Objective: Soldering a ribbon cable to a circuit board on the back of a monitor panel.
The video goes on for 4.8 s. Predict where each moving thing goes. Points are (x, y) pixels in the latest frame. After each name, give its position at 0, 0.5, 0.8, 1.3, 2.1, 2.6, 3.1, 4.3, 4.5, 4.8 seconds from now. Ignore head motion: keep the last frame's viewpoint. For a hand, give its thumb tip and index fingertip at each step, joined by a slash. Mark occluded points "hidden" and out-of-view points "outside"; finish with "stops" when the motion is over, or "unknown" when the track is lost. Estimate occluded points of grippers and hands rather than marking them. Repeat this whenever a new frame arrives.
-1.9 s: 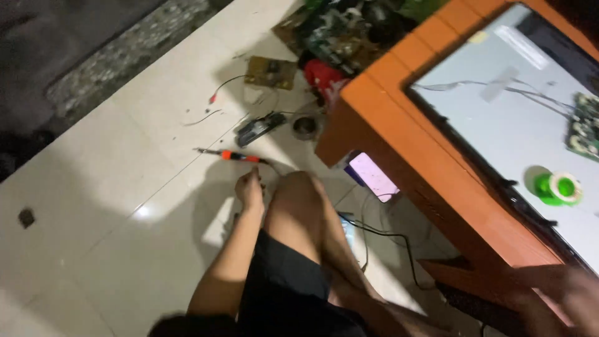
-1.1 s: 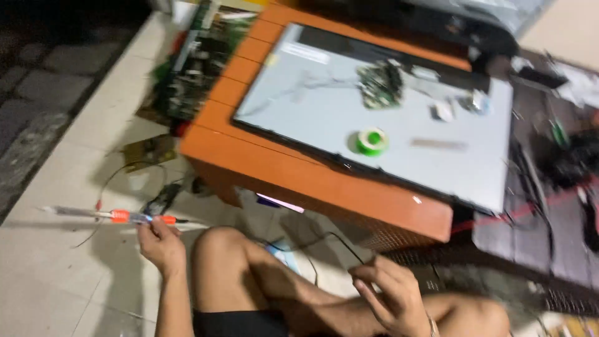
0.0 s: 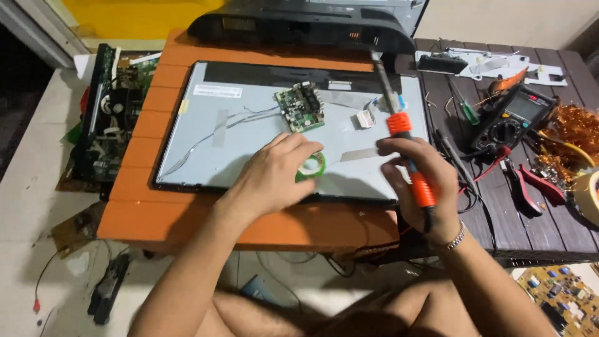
orange and black soldering iron: (400, 126) (378, 99) (414, 75) (421, 84) (427, 112) (428, 116) stops
green solder wire spool: (310, 165) (308, 120) (309, 104) (317, 128) (310, 120) stops
left hand: (307, 176)/(319, 149) (320, 130)/(314, 98) (315, 112)/(310, 83) (320, 134)/(328, 107) (312, 125)/(318, 98) (311, 124)/(317, 98) (308, 120)/(311, 92) (309, 122)/(315, 95) stops
right hand: (383, 160)/(380, 141) (373, 134)/(369, 132) (431, 108)/(423, 95) (451, 106)/(447, 86) (481, 107)/(465, 117) (480, 107)/(466, 119) (486, 106)/(469, 121) (483, 108)/(462, 122) stops

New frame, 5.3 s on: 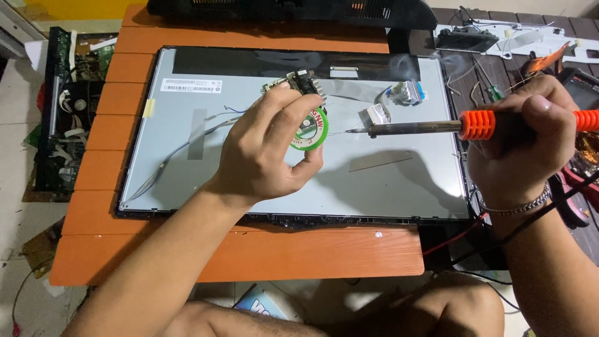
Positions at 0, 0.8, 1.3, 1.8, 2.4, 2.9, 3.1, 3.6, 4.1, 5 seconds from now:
green solder wire spool: (307, 128) (310, 131) (311, 132) (311, 132) (313, 133) (316, 133) stops
left hand: (313, 131)/(319, 98) (315, 134)/(319, 101) (317, 136)/(321, 102) (318, 134)/(320, 102) (320, 137)/(323, 102) (323, 136)/(324, 103) stops
right hand: (543, 99)/(508, 119) (505, 98)/(518, 106) (542, 102)/(514, 121) (519, 102)/(515, 114) (490, 96)/(528, 103) (543, 102)/(512, 121) (497, 96)/(525, 103) (543, 102)/(513, 120) (532, 101)/(515, 117) (552, 101)/(522, 120)

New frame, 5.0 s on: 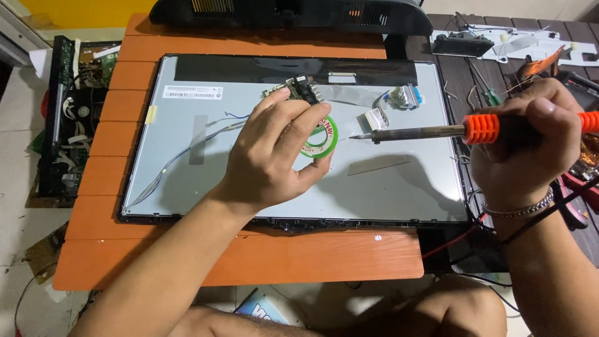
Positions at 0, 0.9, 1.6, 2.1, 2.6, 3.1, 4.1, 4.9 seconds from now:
orange and black soldering iron: (481, 128) (479, 128) (477, 128) (477, 128) (479, 129) (474, 129) stops
green solder wire spool: (317, 137) (319, 134) (322, 134) (322, 134) (321, 135) (323, 135) (272, 106) (243, 125)
left hand: (326, 141)/(326, 106) (328, 138)/(326, 104) (331, 138)/(328, 105) (331, 137)/(328, 104) (330, 139)/(327, 104) (333, 139)/(330, 105) (295, 103)/(269, 80) (283, 116)/(291, 93)
right hand: (546, 103)/(517, 122) (499, 100)/(528, 105) (542, 105)/(514, 123) (545, 103)/(507, 125) (543, 104)/(514, 121) (539, 105)/(506, 122) (501, 108)/(499, 115) (534, 107)/(501, 124)

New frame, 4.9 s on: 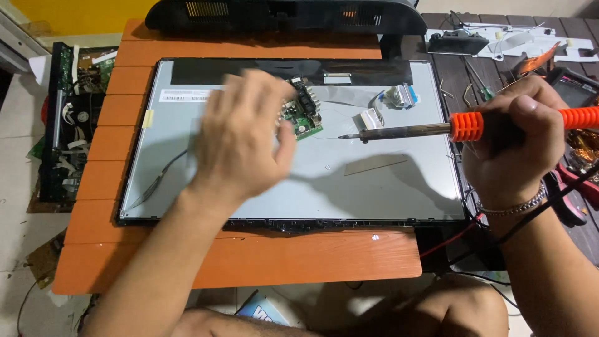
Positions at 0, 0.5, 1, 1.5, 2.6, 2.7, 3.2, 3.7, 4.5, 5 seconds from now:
orange and black soldering iron: (467, 126) (469, 126) (468, 126) (467, 126) (465, 127) (465, 127) (464, 128) (477, 117) (448, 86) (461, 122)
green solder wire spool: (236, 129) (221, 139) stops
small green monitor circuit board: (299, 110) (299, 110) (299, 110) (299, 110) (299, 110) (299, 110) (299, 110) (299, 110) (299, 110) (330, 95)
left hand: (280, 116)/(287, 92) (326, 140)/(321, 128) (323, 133)/(318, 129) (324, 133)/(321, 131) (321, 127)/(320, 129) (321, 127)/(320, 129) (317, 126)/(316, 129) (315, 127)/(316, 131) (336, 139)/(336, 138) (362, 127)/(360, 127)
right hand: (530, 102)/(498, 120) (534, 100)/(502, 119) (532, 102)/(499, 118) (530, 104)/(505, 121) (527, 104)/(501, 122) (529, 102)/(497, 121) (484, 99)/(512, 107) (541, 100)/(519, 114) (454, 116)/(435, 89) (469, 156)/(482, 123)

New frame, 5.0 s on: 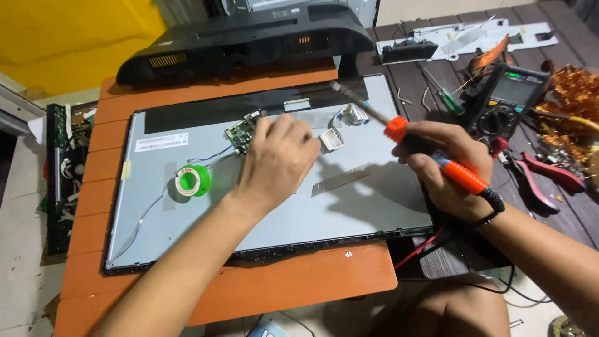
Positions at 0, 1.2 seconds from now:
orange and black soldering iron: (398, 129) (423, 173)
right hand: (412, 159)/(415, 128) (454, 192)/(445, 173)

